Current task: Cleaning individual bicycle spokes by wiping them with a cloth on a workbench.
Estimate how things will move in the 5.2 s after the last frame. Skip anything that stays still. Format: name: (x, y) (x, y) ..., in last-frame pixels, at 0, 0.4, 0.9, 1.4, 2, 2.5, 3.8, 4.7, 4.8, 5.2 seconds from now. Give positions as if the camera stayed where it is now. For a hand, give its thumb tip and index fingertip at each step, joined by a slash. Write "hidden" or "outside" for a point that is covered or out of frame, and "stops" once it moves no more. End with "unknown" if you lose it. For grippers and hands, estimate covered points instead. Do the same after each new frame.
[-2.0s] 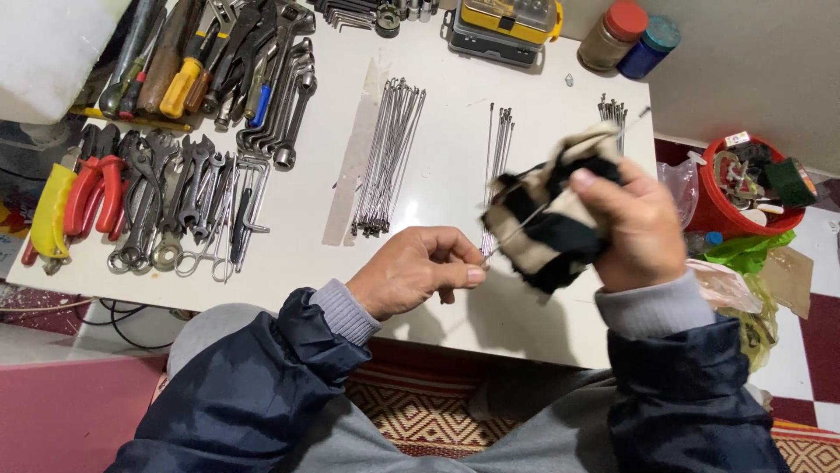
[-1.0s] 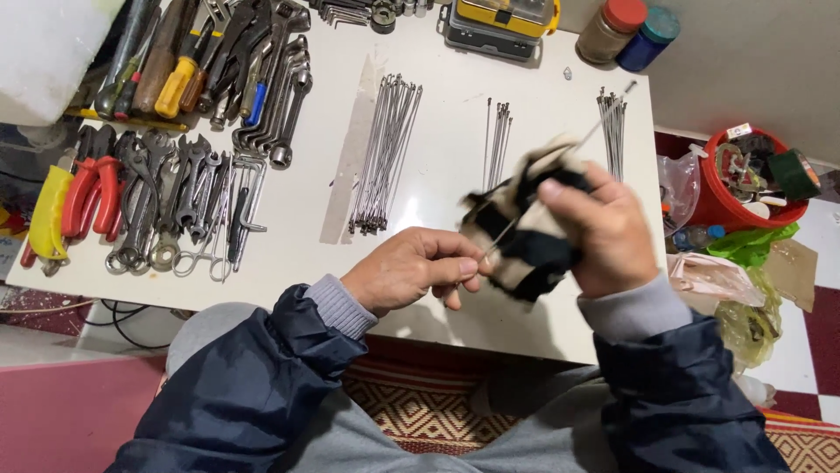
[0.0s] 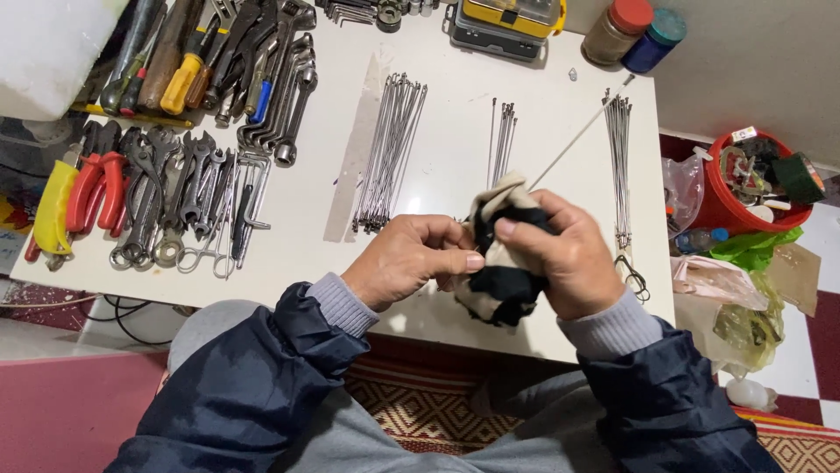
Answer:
black and cream striped cloth: (504, 252) (608, 193) (511, 251) (541, 210) (543, 236) (533, 225) (600, 200) (591, 204) (593, 203) (519, 243)
steel bicycle spoke: (535, 183) (549, 228) (544, 180) (509, 213) (497, 179) (522, 215) (533, 242) (531, 239) (532, 243) (525, 208)
left hand: (481, 262)/(476, 253) (486, 289)/(484, 286) (485, 266)/(481, 258) (458, 211)/(488, 266) (476, 252)/(489, 254) (480, 275)/(493, 278) (487, 282)/(500, 276) (486, 278)/(495, 288) (487, 284)/(498, 291) (480, 267)/(490, 262)
right hand: (514, 195)/(526, 183) (645, 153)/(644, 133) (505, 220)/(516, 207) (522, 217)/(500, 213) (568, 192)/(554, 176) (561, 182)/(555, 161) (633, 152)/(635, 141) (623, 172)/(624, 148) (631, 167)/(630, 151) (523, 210)/(528, 180)

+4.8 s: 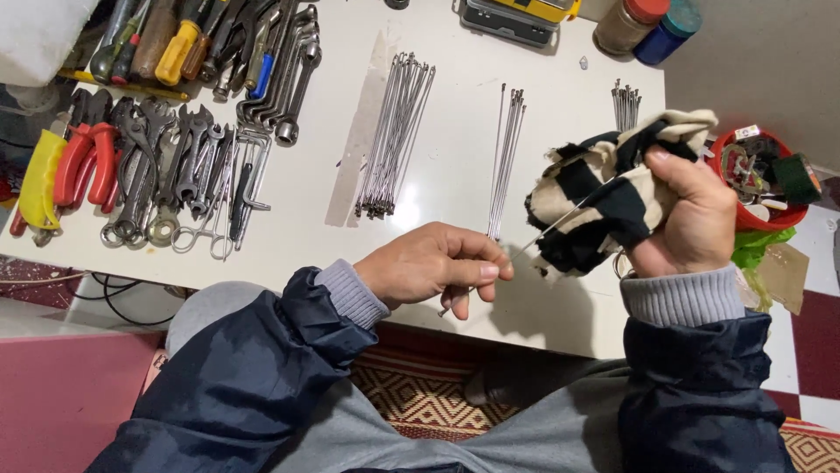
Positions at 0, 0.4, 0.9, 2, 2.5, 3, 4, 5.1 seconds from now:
black and cream striped cloth: (608, 194) (531, 232) (646, 168) (626, 190) (590, 189) (528, 220) (518, 236) (529, 245)
steel bicycle spoke: (545, 233) (540, 197) (538, 214) (536, 233) (537, 231) (525, 199) (533, 192) (514, 191)
left hand: (498, 272)/(507, 280) (491, 255)/(500, 251) (485, 261)/(489, 263) (491, 283)/(495, 290) (492, 279)/(497, 288) (487, 260)/(495, 267) (494, 258)/(500, 253) (485, 247)/(490, 245)
right hand: (649, 158)/(649, 142) (538, 198)/(543, 168) (702, 132)/(695, 113) (666, 150)/(669, 131) (635, 148)/(610, 148) (567, 189)/(556, 191) (518, 216)/(513, 200) (515, 222)/(516, 220)

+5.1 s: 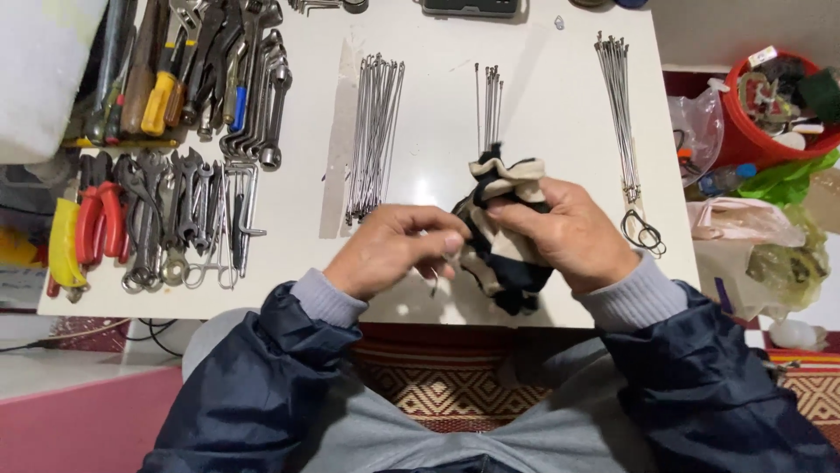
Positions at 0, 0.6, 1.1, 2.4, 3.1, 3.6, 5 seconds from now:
black and cream striped cloth: (505, 230) (597, 184) (624, 179) (633, 173) (629, 171) (616, 166) (611, 174)
steel bicycle spoke: (483, 177) (376, 140) hidden hidden hidden hidden hidden
steel bicycle spoke: hidden hidden hidden hidden (489, 150) (477, 165) (485, 158)
left hand: (461, 240)/(470, 235) (375, 176)/(366, 184) (390, 168)/(376, 171) (480, 187)/(477, 206) (487, 187)/(470, 192) (476, 190)/(473, 188) (488, 178)/(487, 180)
right hand: (486, 209)/(488, 206) (606, 151)/(606, 149) (637, 147)/(639, 130) (645, 139)/(645, 124) (641, 140)/(638, 128) (636, 128)/(637, 130) (641, 119)/(636, 107)

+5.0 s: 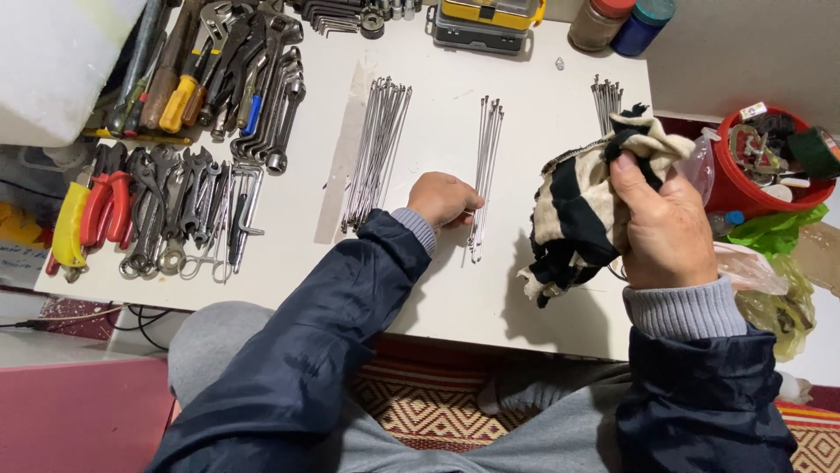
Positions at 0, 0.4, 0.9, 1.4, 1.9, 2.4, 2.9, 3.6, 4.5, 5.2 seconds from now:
black and cream striped cloth: (591, 204) (561, 221) (529, 227) (548, 215) (523, 229) (542, 221) (565, 197) (494, 260) (497, 258) (534, 196)
steel bicycle spoke: (478, 181) (506, 160) (527, 196) (516, 218) (516, 201) (526, 205) (526, 218) (504, 192) (511, 183) (506, 205)
left hand: (480, 200)/(478, 201) (482, 221)/(483, 219) (481, 259)/(489, 251) (472, 270)/(472, 263) (469, 257)/(473, 245) (469, 262)/(483, 259) (471, 277)/(485, 275) (467, 257)/(459, 255) (465, 251)/(477, 255) (475, 267)/(477, 265)
right hand: (618, 155)/(616, 144) (586, 157)/(564, 169) (531, 167)/(530, 159) (567, 156)/(565, 143) (526, 178)/(524, 168) (551, 160)/(547, 147) (583, 143)/(584, 126) (479, 233)/(477, 227) (478, 228)/(481, 217) (561, 154)/(540, 152)

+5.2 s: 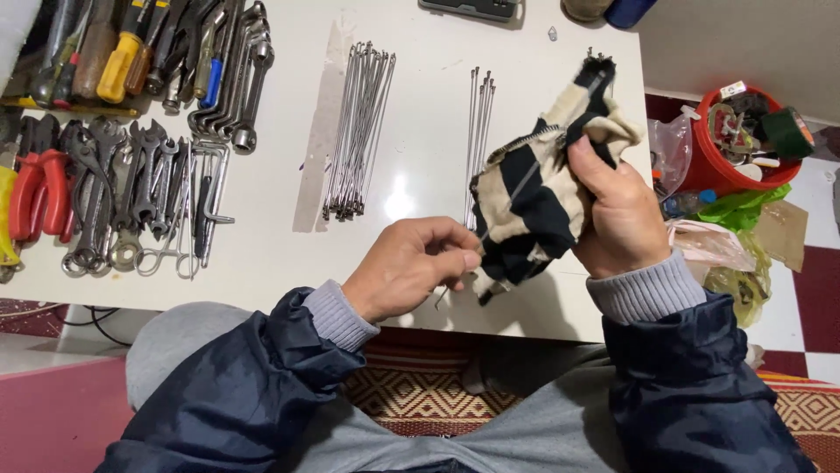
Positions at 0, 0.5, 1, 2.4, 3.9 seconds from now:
black and cream striped cloth: (541, 184) (562, 158) (529, 171) (478, 213) (568, 177)
steel bicycle spoke: (512, 194) (500, 169) (487, 166) (505, 161) (534, 198)
left hand: (477, 260)/(479, 259) (460, 230)/(459, 230) (492, 212)/(469, 190) (460, 220)/(471, 247) (487, 249)/(503, 252)
right hand: (574, 139)/(548, 135) (633, 116)/(580, 82) (582, 139)/(533, 109) (477, 198)/(488, 208) (576, 138)/(544, 118)

